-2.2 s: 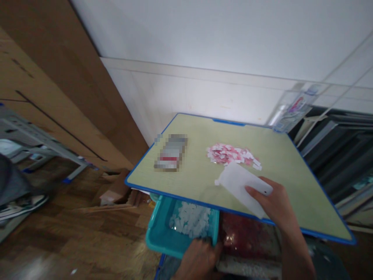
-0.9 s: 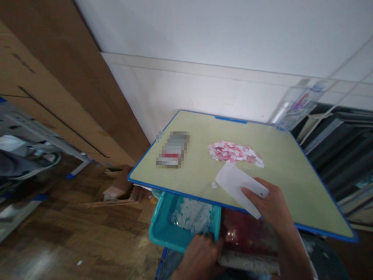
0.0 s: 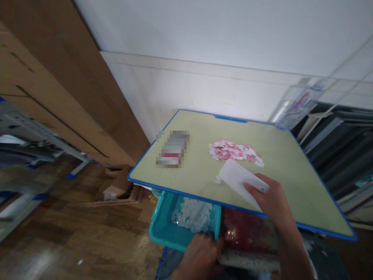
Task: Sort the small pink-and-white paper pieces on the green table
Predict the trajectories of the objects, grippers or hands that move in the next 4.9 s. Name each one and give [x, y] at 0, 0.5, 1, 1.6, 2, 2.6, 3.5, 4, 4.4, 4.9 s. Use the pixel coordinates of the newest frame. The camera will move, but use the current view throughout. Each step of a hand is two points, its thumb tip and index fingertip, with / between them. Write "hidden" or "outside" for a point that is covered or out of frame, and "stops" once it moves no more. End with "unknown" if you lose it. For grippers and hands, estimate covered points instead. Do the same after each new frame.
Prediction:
white plastic scraper: [243, 182] [240, 181] [246, 188] [246, 188] [251, 185] [229, 180] [252, 187] [263, 195] [282, 184] [267, 184]
right hand: [248, 184]/[247, 185] [246, 184]/[244, 185] [251, 191]/[250, 193] [250, 191]/[250, 192] [257, 189]/[254, 187] [234, 186]/[229, 187] [255, 191]/[257, 193] [266, 197]/[267, 194] [286, 189]/[286, 188] [273, 185]/[263, 183]

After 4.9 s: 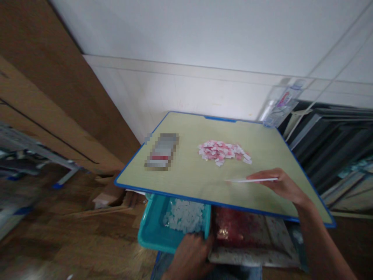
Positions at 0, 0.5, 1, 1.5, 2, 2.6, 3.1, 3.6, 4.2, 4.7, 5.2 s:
white plastic scraper: [251, 180] [250, 168] [242, 171] [248, 170] [250, 159] [248, 161] [259, 162] [262, 159] [257, 163] [258, 165] [252, 170]
right hand: [256, 181]/[248, 180] [255, 169]/[247, 169] [250, 172]/[241, 171] [253, 170]/[246, 168] [255, 163]/[247, 161] [253, 163]/[248, 162] [265, 167]/[260, 167] [267, 165]/[262, 164] [263, 166]/[258, 165] [264, 170]/[259, 169] [259, 173]/[255, 173]

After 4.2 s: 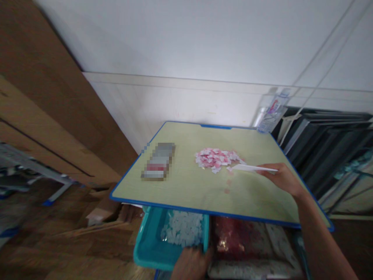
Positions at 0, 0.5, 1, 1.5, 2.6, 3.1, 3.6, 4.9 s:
white plastic scraper: [253, 169] [254, 171] [248, 176] [241, 171] [257, 203] [263, 215] [263, 224] [225, 176]
left hand: [209, 279]/[210, 256] outside/[211, 256] [211, 278]/[211, 256] outside/[211, 255] [213, 277]/[212, 255] [215, 277]/[213, 254] [216, 276]/[213, 251] outside/[213, 253]
right hand: [259, 172]/[255, 171] [260, 176]/[255, 175] [255, 179]/[252, 179] [247, 176]/[243, 176] [264, 204]/[254, 202] [271, 220]/[260, 218] [271, 232]/[259, 224] [228, 180]/[222, 177]

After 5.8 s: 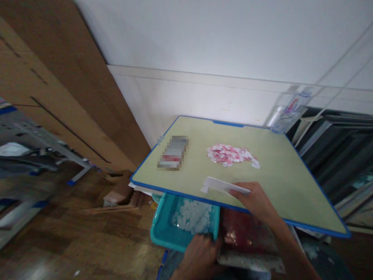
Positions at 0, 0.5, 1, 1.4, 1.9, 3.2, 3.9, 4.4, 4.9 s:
white plastic scraper: [226, 187] [227, 193] [226, 196] [252, 170] [246, 170] [267, 181] [272, 189] [267, 180] [275, 179]
small white paper piece: hidden hidden hidden hidden hidden hidden [242, 178] [242, 177] [252, 174]
right hand: [231, 192]/[227, 193] [233, 195]/[232, 204] [232, 199]/[226, 203] [256, 174]/[251, 171] [250, 173]/[246, 172] [271, 187]/[267, 187] [278, 194]/[277, 197] [273, 184]/[268, 185] [280, 185]/[274, 184]

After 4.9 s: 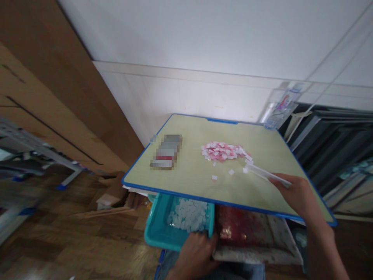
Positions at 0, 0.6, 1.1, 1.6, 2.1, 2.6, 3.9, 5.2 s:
white plastic scraper: [267, 175] [284, 197] [254, 174] [252, 171] [249, 169] [215, 175] [220, 179] [221, 168]
small white paper piece: [214, 177] [214, 177] [214, 177] [214, 177] [214, 177] [214, 177] [210, 179] [206, 199]
small white paper piece: [231, 172] [231, 172] [232, 172] [231, 170] [231, 169] [200, 174] [194, 189] [194, 189]
small white paper piece: [245, 170] [254, 191] [216, 188] stops
right hand: [272, 180]/[266, 179] [289, 201]/[280, 202] [259, 178]/[254, 178] [257, 174]/[251, 173] [254, 173]/[248, 172] [222, 175]/[214, 176] [228, 175]/[223, 180] [229, 170]/[225, 175]

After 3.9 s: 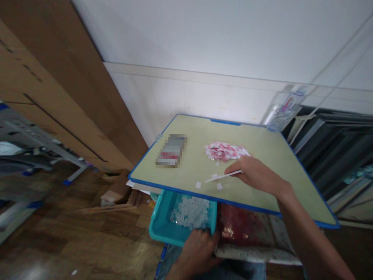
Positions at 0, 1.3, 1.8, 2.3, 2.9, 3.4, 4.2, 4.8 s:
white plastic scraper: [224, 177] [225, 166] [228, 176] [232, 188] [234, 170] [229, 168] [227, 169] [214, 176]
small white paper piece: [214, 177] [210, 196] [210, 196] [209, 197] hidden hidden hidden hidden

